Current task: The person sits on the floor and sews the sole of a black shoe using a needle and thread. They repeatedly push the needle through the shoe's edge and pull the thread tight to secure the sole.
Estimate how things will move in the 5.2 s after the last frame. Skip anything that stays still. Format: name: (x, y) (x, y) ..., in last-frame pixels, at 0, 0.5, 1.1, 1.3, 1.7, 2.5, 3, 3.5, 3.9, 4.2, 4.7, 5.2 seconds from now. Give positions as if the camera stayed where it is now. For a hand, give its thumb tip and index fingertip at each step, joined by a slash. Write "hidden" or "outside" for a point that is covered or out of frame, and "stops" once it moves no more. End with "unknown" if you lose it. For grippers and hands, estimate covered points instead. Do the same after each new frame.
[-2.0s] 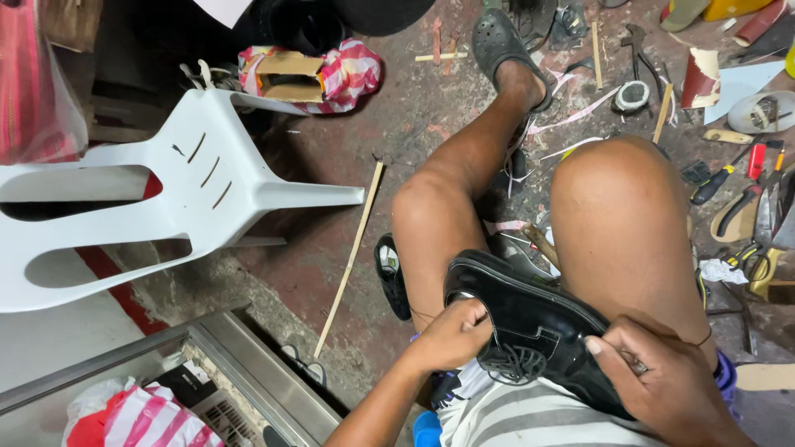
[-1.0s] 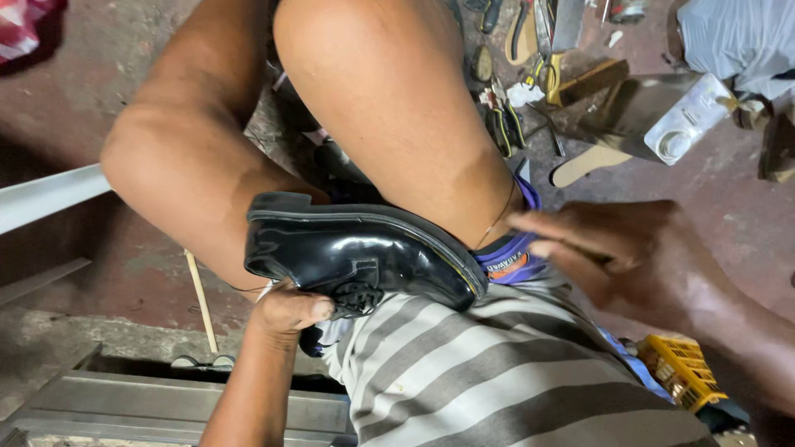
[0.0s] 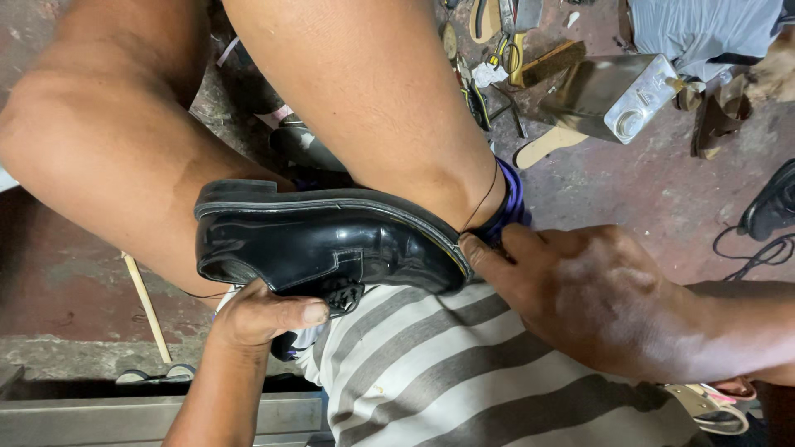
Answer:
black leather shoe: (329, 245) (335, 244) (339, 248) (335, 251) (334, 253) (363, 240) (348, 238) stops
wooden-handled sewing awl: (467, 246) (470, 240) (474, 251) (464, 255) (461, 253) (527, 233) (478, 242) (471, 247) (458, 255) (462, 250) (467, 240) (473, 231)
black thread: (484, 196) (484, 196) (484, 196) (484, 196) (406, 240) (228, 340) (219, 326) (210, 312) (489, 196) (495, 187) (502, 183) (506, 183)
left hand: (313, 310)/(337, 248) (319, 319)/(336, 250) (330, 331)/(343, 261) (336, 335)/(348, 261) (306, 310)/(314, 275) (264, 327)/(257, 321) (276, 256)/(269, 269) (352, 274)/(358, 251) (361, 267)/(367, 246) (356, 265)/(363, 250) (354, 263)/(360, 245) (349, 264)/(357, 245)
right hand: (532, 277)/(473, 240) (529, 260)/(478, 239) (520, 255)/(485, 247) (497, 251)/(476, 250) (472, 252)/(466, 243) (506, 248)/(490, 225) (491, 261)/(486, 243) (493, 260)/(483, 246) (503, 266)/(466, 255) (495, 270)/(474, 254) (510, 263)/(481, 250) (508, 266)/(479, 246)

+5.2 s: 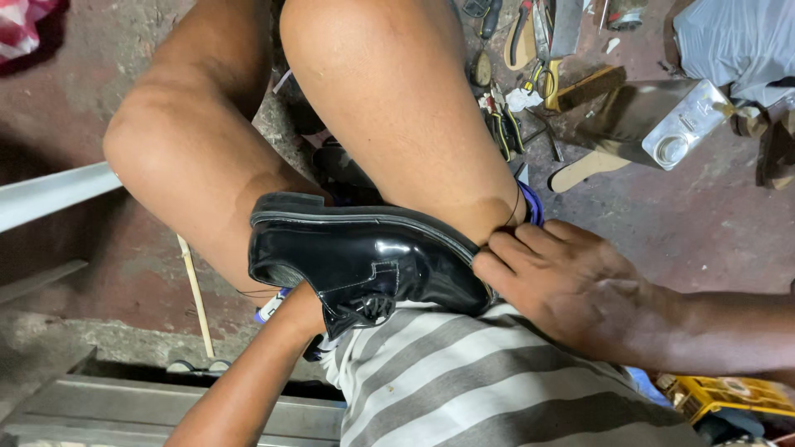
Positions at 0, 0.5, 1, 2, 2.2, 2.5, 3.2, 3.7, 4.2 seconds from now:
black leather shoe: (370, 258) (368, 257) (372, 258) (381, 238) (378, 236) (379, 236) (373, 244) (374, 239) (373, 249)
wooden-handled sewing awl: (482, 252) (497, 251) (519, 236) (566, 204) (558, 204) (541, 257) (517, 224) (524, 233) (529, 262)
black thread: (513, 209) (494, 235) (508, 227) (507, 226) (503, 229) (505, 225) (452, 217) (462, 228) (500, 295)
left hand: (374, 283)/(383, 266) (364, 292)/(369, 269) (316, 295)/(322, 273) (478, 254)/(468, 220) (477, 239)/(471, 223) (464, 238)/(457, 226) (447, 228)/(443, 223) (446, 253)/(440, 227) (507, 312)/(477, 199)
right hand: (515, 286)/(487, 267) (511, 255)/(520, 227) (562, 229)/(637, 184) (522, 238)/(583, 202) (517, 239)/(573, 201) (520, 306)/(547, 266) (478, 241)/(481, 237) (488, 243)/(485, 225) (509, 286)/(502, 266)

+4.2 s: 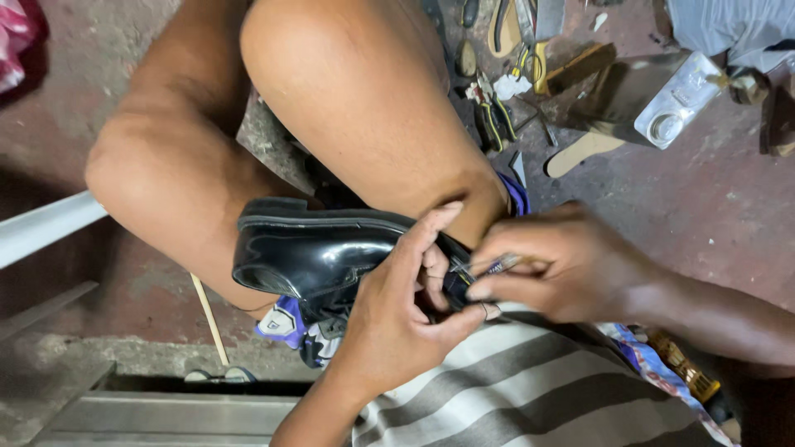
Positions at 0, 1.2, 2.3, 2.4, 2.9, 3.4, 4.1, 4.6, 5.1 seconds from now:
black leather shoe: (348, 255) (339, 269) (387, 254) (385, 257) (395, 253) (367, 264) (353, 265) (367, 267) (419, 273)
wooden-handled sewing awl: (507, 264) (491, 281) (513, 253) (511, 248) (520, 238) (549, 251) (508, 236) (460, 269) (522, 253)
black thread: (478, 298) (479, 282) (210, 337) (231, 324) (259, 304) (234, 311) (235, 296) (504, 198) (278, 322)
left hand: (481, 317)/(448, 203) (475, 311)/(426, 198) (160, 334)/(158, 371) (179, 329)/(170, 346) (337, 309)/(329, 308) (314, 304)/(322, 303) (340, 306)/(347, 278) (346, 301)/(355, 292) (417, 304)/(433, 271)
right hand: (486, 289)/(479, 269) (507, 281)/(487, 245) (476, 293)/(474, 237) (474, 295)/(472, 239) (483, 275)/(479, 220) (537, 304)/(503, 216) (478, 263)/(490, 272) (426, 266)/(445, 266) (486, 251)/(496, 258)

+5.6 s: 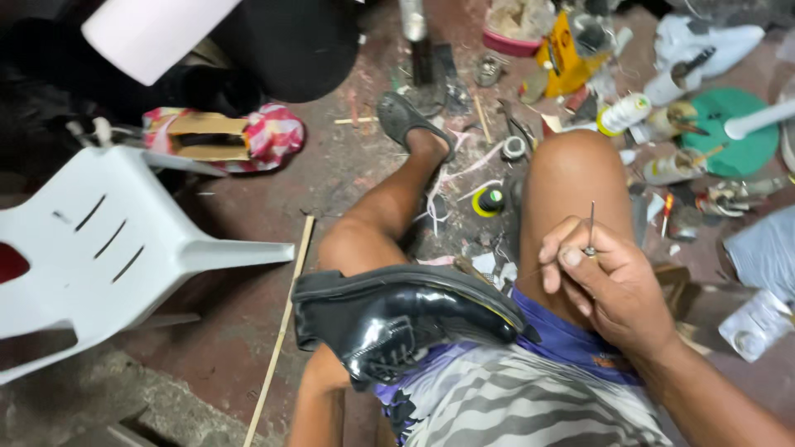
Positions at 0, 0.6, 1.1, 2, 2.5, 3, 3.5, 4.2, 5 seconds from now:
black leather shoe: (404, 317) (321, 371) (301, 390) (429, 309) (461, 300) (430, 317) (398, 310) (468, 302) (475, 298)
wooden-handled sewing awl: (590, 246) (669, 203) (659, 258) (696, 190) (716, 298) (637, 299) (563, 300) (598, 345) (595, 348)
black thread: (449, 290) (548, 241) (527, 268) (656, 286) stops
left hand: (388, 361)/(387, 306) (304, 379)/(289, 337) (278, 396)/(271, 350) (380, 315)/(385, 276) (419, 296)/(426, 263) (395, 329)/(398, 297) (382, 341)/(387, 311) (445, 345)/(455, 322) (453, 328)/(467, 294)
right hand: (570, 248)/(554, 259) (647, 210)/(644, 224) (664, 220)/(622, 223) (679, 188)/(669, 172) (709, 291)/(718, 257) (647, 330)/(626, 320) (541, 312)/(547, 305) (631, 366)/(599, 331) (632, 377)/(604, 342)

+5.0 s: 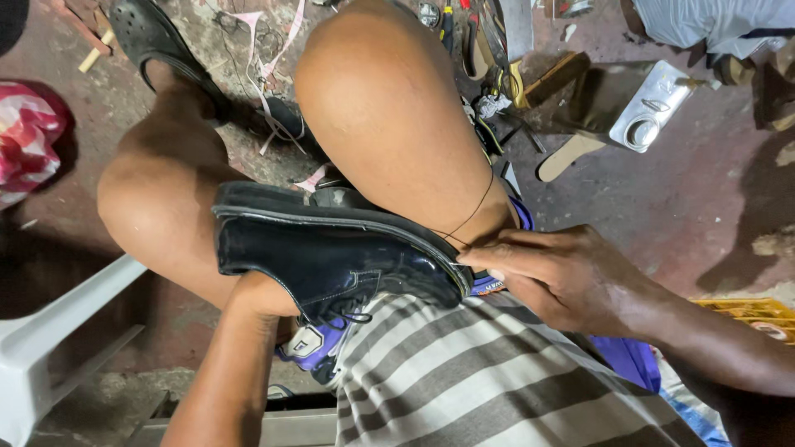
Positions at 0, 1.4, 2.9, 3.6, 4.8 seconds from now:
black leather shoe: (338, 255) (336, 257) (318, 268) (335, 239) (351, 244)
wooden-handled sewing awl: (465, 262) (466, 266) (453, 287) (458, 278) (507, 281)
black thread: (472, 214) (472, 214) (472, 214) (211, 275) (419, 278)
left hand: (344, 281)/(348, 236) (350, 293)/(360, 255) (339, 289)/(347, 256) (203, 311)/(223, 308) (303, 281)/(305, 281)
right hand: (508, 275)/(472, 252) (500, 293)/(472, 269) (496, 294)/(465, 278) (469, 285)/(477, 276) (492, 284)/(490, 271)

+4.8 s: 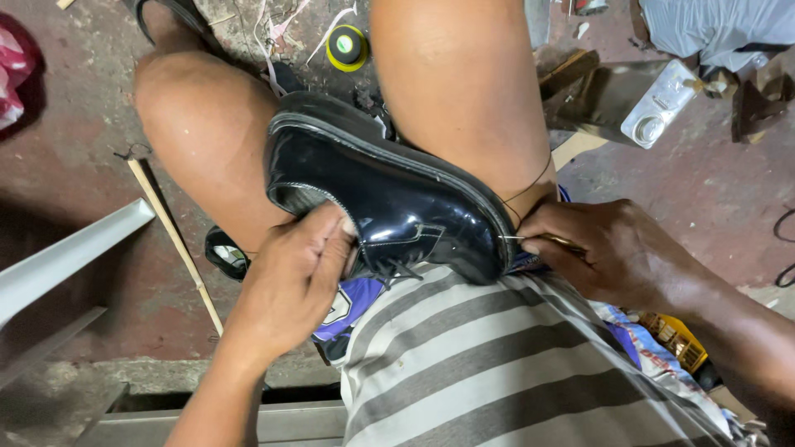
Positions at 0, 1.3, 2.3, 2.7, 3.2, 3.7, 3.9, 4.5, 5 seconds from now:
black leather shoe: (391, 199) (363, 209) (380, 216) (377, 205) (398, 179) (384, 177) (383, 173) (375, 189) (384, 192)
wooden-handled sewing awl: (549, 241) (492, 236) (510, 232) (539, 217) (577, 220) (569, 240) (535, 228) (602, 256) (522, 246)
black thread: (528, 189) (517, 175) (518, 180) (513, 186) (503, 198) (521, 171) (513, 176) (512, 165) (530, 170)
left hand: (346, 230)/(346, 232) (391, 245)/(396, 223) (401, 251)/(408, 224) (388, 236)/(389, 209) (400, 261)/(389, 233) (502, 234)/(502, 219) (469, 242)/(483, 209) (466, 257)/(499, 199) (521, 287)/(514, 158)
right hand: (534, 244)/(531, 232) (507, 252)/(506, 236) (521, 244)/(537, 224) (537, 247)/(563, 200) (555, 250)/(623, 253) (533, 256)/(524, 227) (509, 235)/(490, 200) (586, 287)/(589, 286) (496, 256)/(525, 243)

